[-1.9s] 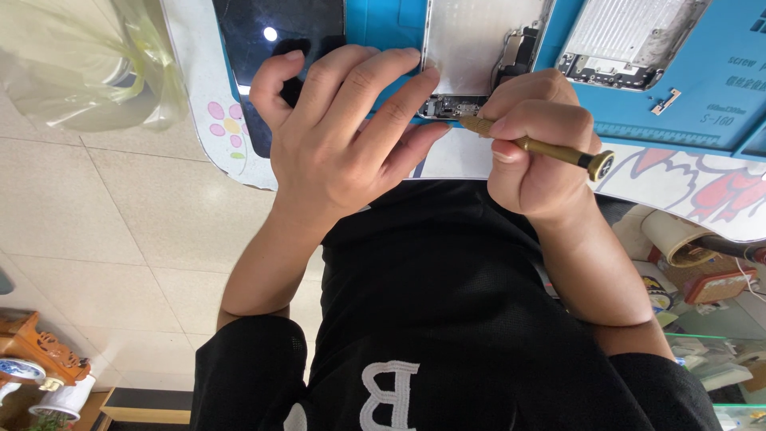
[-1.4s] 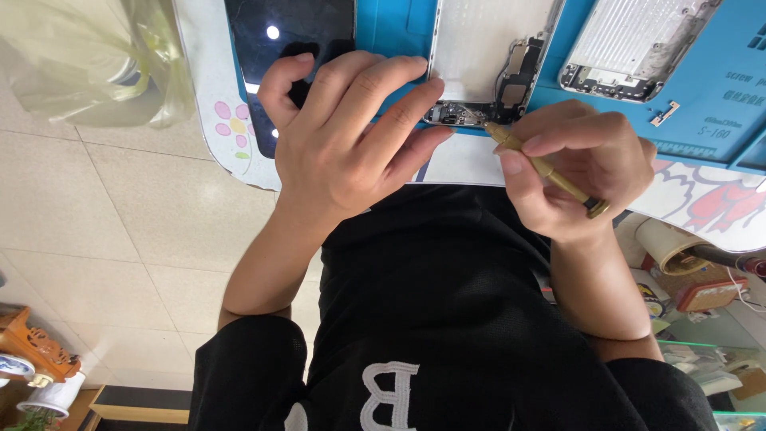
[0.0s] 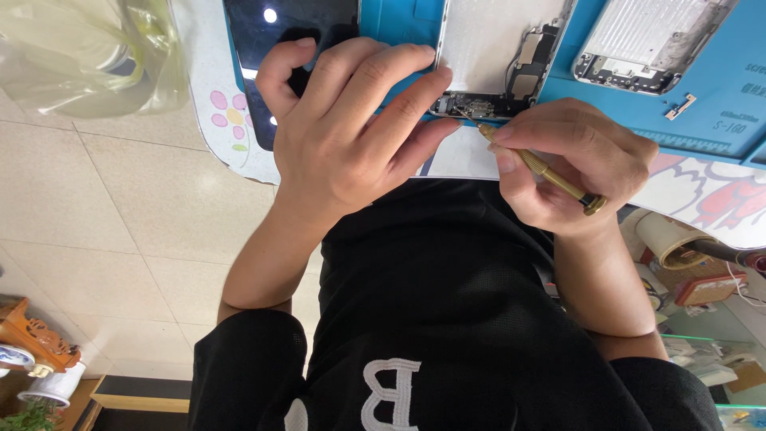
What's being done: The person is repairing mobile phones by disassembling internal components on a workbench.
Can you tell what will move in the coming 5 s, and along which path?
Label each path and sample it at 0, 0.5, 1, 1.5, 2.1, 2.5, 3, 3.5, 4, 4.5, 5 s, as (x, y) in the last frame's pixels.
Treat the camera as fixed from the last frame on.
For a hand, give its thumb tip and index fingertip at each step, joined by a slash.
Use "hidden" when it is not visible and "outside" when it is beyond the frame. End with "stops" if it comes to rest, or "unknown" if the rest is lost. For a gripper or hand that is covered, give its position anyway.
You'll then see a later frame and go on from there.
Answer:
gold precision screwdriver: (539, 166) (538, 162) (536, 163) (539, 162) (544, 156) (538, 158) (523, 145) (506, 158) hidden hidden hidden
left hand: (441, 122)/(431, 78) (439, 123)/(430, 79) (436, 123)/(431, 81) (435, 124)/(430, 83) (436, 126)/(427, 85) (436, 128)/(431, 86) (444, 142)/(433, 116) (477, 145)/(457, 131) (474, 148)/(470, 125) (467, 139)/(448, 101) (450, 139)/(449, 105)
right hand: (502, 137)/(514, 129) (502, 134)/(517, 125) (502, 135)/(511, 128) (504, 135)/(509, 128) (503, 133)/(508, 127) (492, 120)/(509, 126) (465, 147)/(507, 132) (453, 158)/(497, 150) (541, 170)/(515, 151) (521, 164)/(553, 170) (529, 175)/(553, 188)

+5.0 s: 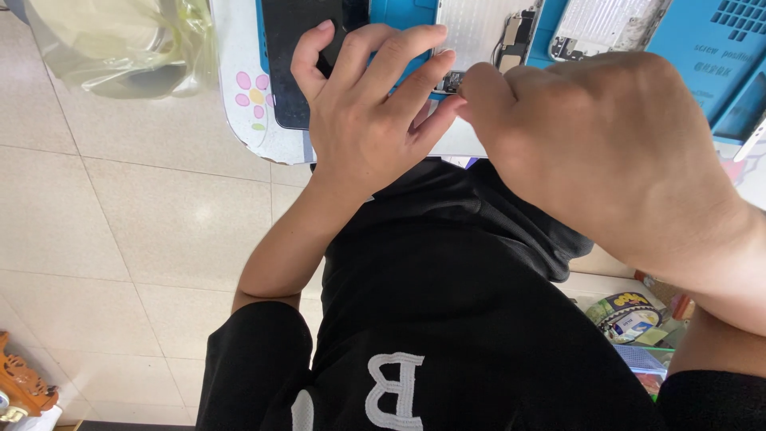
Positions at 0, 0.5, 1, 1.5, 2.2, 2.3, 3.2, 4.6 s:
gold precision screwdriver: hidden hidden hidden hidden (655, 178) (679, 167) outside (753, 84)
left hand: (443, 100)/(441, 64) (445, 95)/(440, 69) (439, 97)/(437, 69) (434, 93)/(434, 72) (554, 126)/(556, 113) (573, 124)/(587, 109) (577, 167)/(558, 155) (487, 149)/(481, 129)
right hand: (511, 111)/(531, 114) (502, 103)/(519, 100) (498, 110)/(502, 113) (491, 119)/(491, 102) (620, 174)/(629, 163) (637, 174)/(647, 163) (734, 102)/outside (688, 81)/(710, 59)

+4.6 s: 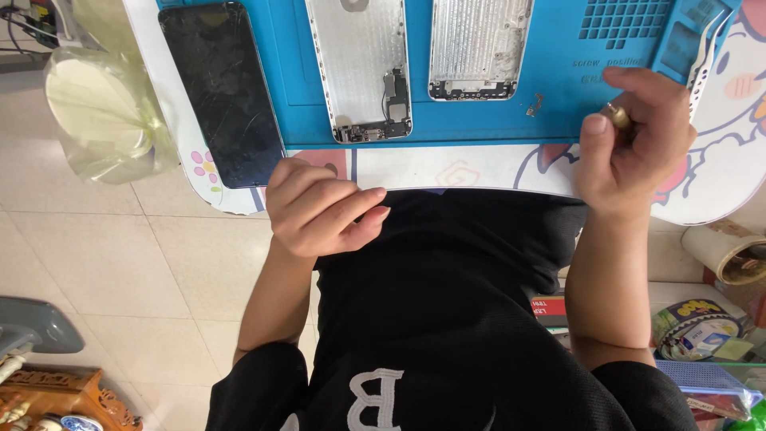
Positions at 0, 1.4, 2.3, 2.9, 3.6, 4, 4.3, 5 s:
gold precision screwdriver: (619, 117) (621, 75) stops
curved metal tweezers: (703, 68) (679, 83) (465, 130) (456, 125) stops
left hand: (388, 205)/(380, 190) (502, 215)/(487, 207) (404, 191)/(397, 184) (406, 182)/(400, 176) (396, 172)/(390, 169) (390, 148)/(380, 132) (390, 148)/(387, 129) (386, 156)/(379, 136)
right hand: (590, 109)/(610, 85) (705, 107)/(708, 86) (463, 125)/(464, 117) (457, 123)/(456, 116) (455, 116)/(454, 110) (453, 120)/(448, 111) (454, 122)/(452, 117) (457, 118)/(453, 115)

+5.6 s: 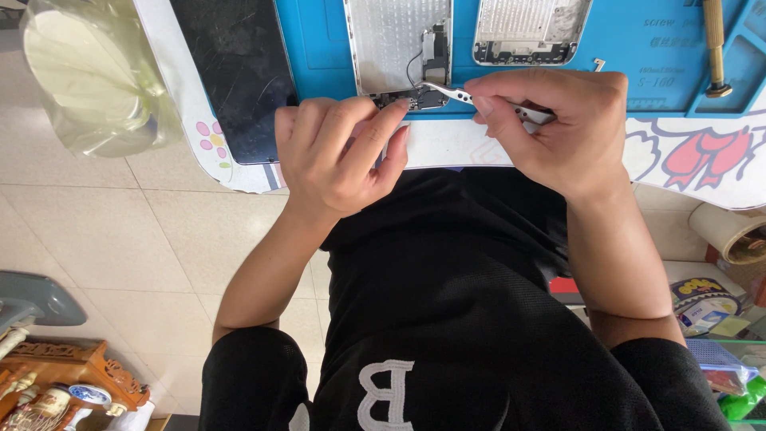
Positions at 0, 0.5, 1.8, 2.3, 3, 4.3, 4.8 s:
curved metal tweezers: (479, 101) (479, 102) (479, 104) (474, 109) (476, 110) (653, 75) (687, 56)
left hand: (403, 123)/(403, 101) (396, 126)/(405, 102) (394, 127)/(400, 103) (387, 126)/(400, 102) (389, 126)/(403, 103) (425, 150)/(447, 138) (506, 143)/(528, 132)
right hand: (489, 95)/(482, 87) (485, 95)/(486, 90) (487, 96)/(490, 88) (480, 102)/(482, 99) (478, 104)/(479, 105) (676, 106)/(672, 82) (647, 93)/(678, 75)

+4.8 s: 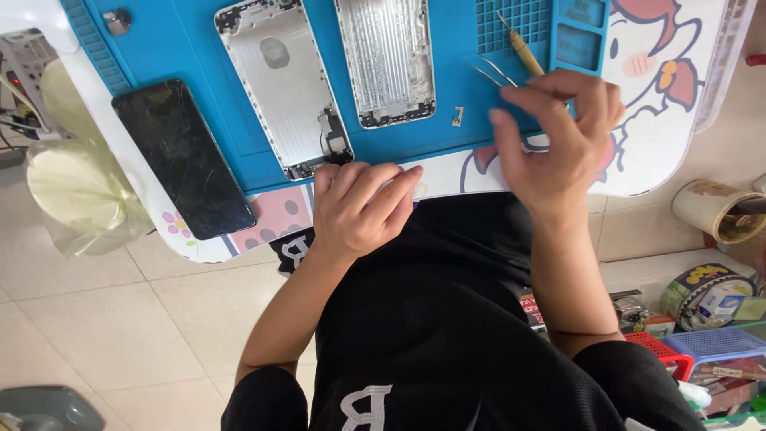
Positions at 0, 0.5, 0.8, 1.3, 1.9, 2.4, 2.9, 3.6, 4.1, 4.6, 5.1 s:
small metal bracket: (457, 116) (458, 121) (457, 124) (456, 123) (452, 154) (389, 227) (374, 238) (347, 217) (389, 152) stops
left hand: (407, 180)/(414, 169) (407, 179)/(416, 164) (408, 180)/(416, 160) (408, 179)/(415, 160) (416, 194)/(419, 183) (381, 232)/(370, 227) (364, 249)/(357, 243) (329, 227)/(321, 227) (353, 205)/(352, 199) (380, 206)/(374, 193) (398, 191)/(397, 176)
right hand: (501, 117)/(509, 102) (454, 140)/(470, 121) (454, 139)/(470, 127) (455, 138)/(471, 125) (449, 162)/(466, 154) (394, 226)/(385, 201) (371, 250)/(349, 207) (339, 219)/(336, 211) (392, 161)/(387, 151) (476, 148)/(463, 122) (465, 146)/(450, 119)

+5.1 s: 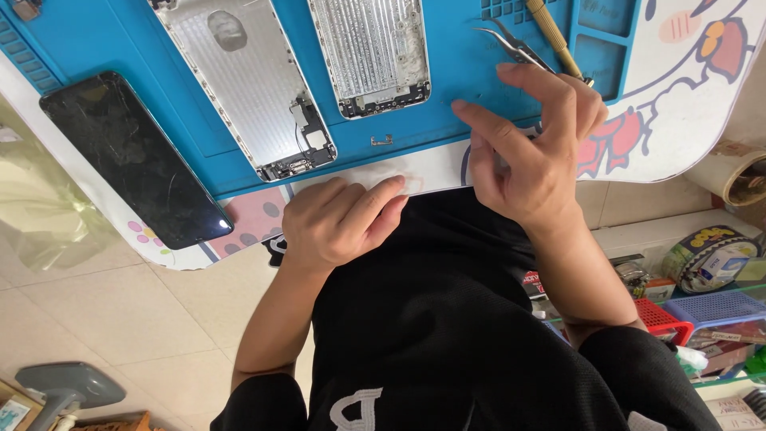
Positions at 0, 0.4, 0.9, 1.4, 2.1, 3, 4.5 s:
gold precision screwdriver: (554, 34) (554, 34) (554, 34) (554, 34) (554, 34) (554, 34) (583, 96)
curved metal tweezers: (528, 56) (528, 56) (528, 56) (528, 56) hidden (549, 62) (545, 55)
right hand: (477, 138)/(460, 108) (476, 139)/(457, 111) (462, 143)/(461, 101) (446, 153)/(446, 105) (442, 145)/(453, 85) (558, 92)/(563, 75) (610, 91)/(576, 111)

